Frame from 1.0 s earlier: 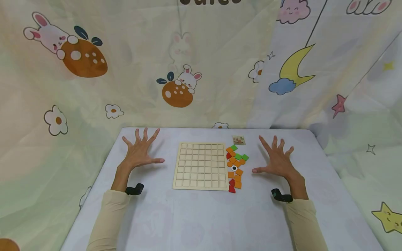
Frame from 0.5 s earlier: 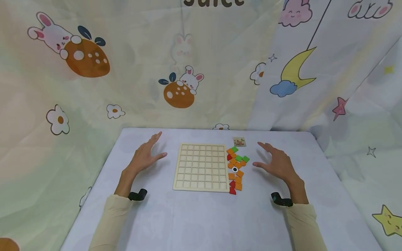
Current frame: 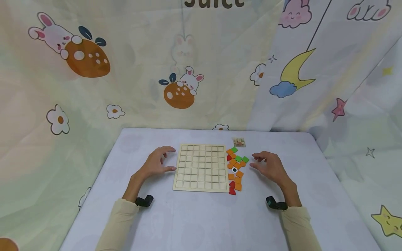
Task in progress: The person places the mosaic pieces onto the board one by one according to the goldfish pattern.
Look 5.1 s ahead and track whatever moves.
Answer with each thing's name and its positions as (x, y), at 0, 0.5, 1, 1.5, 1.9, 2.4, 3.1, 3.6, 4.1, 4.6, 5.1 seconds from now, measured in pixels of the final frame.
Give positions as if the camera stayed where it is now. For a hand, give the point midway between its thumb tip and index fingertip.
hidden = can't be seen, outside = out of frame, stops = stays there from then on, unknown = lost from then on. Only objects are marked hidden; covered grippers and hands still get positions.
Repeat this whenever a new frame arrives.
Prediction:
orange mosaic piece: (243, 164) (243, 164) (243, 164) (243, 164) (244, 165) (245, 165) (238, 165) (230, 167) (220, 168) (210, 169) (202, 169)
right hand: (253, 161) (248, 164) (245, 165) (244, 166) (245, 166) (246, 166) (239, 167) (230, 168) (220, 169) (210, 171) (202, 171)

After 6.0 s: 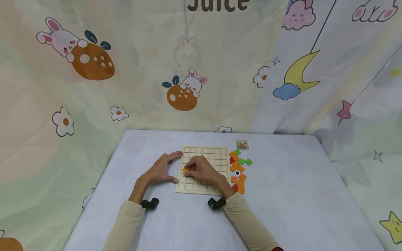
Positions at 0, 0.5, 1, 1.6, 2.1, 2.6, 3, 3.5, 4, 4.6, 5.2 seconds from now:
right hand: (185, 173) (183, 173) (183, 173) (190, 170) (206, 161) (219, 158) (229, 156) (236, 157) stops

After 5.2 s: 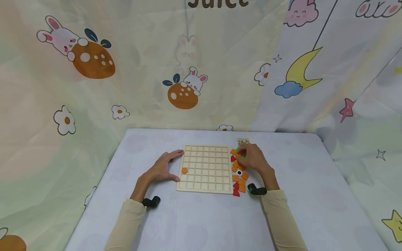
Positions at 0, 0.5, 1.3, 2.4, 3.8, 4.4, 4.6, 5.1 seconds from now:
orange mosaic piece: (238, 156) (237, 156) (224, 159) (212, 161) (197, 159) (191, 159) stops
right hand: (239, 158) (236, 157) (225, 161) (212, 164) (196, 160) (190, 159) (188, 159) (187, 159)

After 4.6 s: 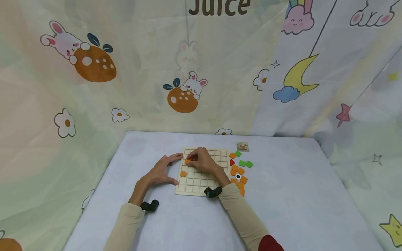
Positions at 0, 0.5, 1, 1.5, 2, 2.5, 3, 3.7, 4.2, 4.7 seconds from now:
right hand: (187, 162) (186, 162) (186, 162) (186, 162) (191, 161) (204, 159) (217, 161) (229, 166) (233, 171) (233, 174)

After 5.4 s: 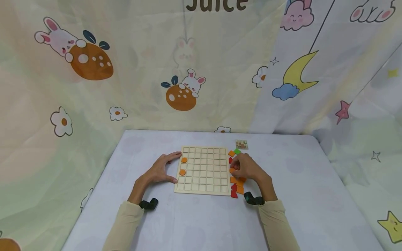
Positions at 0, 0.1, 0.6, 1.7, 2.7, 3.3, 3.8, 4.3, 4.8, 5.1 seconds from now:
orange mosaic piece: (232, 170) (232, 170) (232, 167) (223, 168) (209, 171) (198, 176) (190, 178) stops
right hand: (233, 172) (233, 172) (232, 168) (225, 170) (209, 174) (199, 178) (190, 181) stops

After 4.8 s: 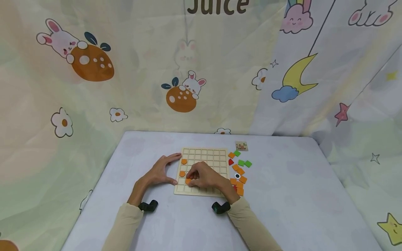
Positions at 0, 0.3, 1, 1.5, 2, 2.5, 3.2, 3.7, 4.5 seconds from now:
right hand: (188, 183) (190, 182) (201, 178) (209, 178) (220, 178) (229, 179) (234, 189) (236, 192) (238, 192)

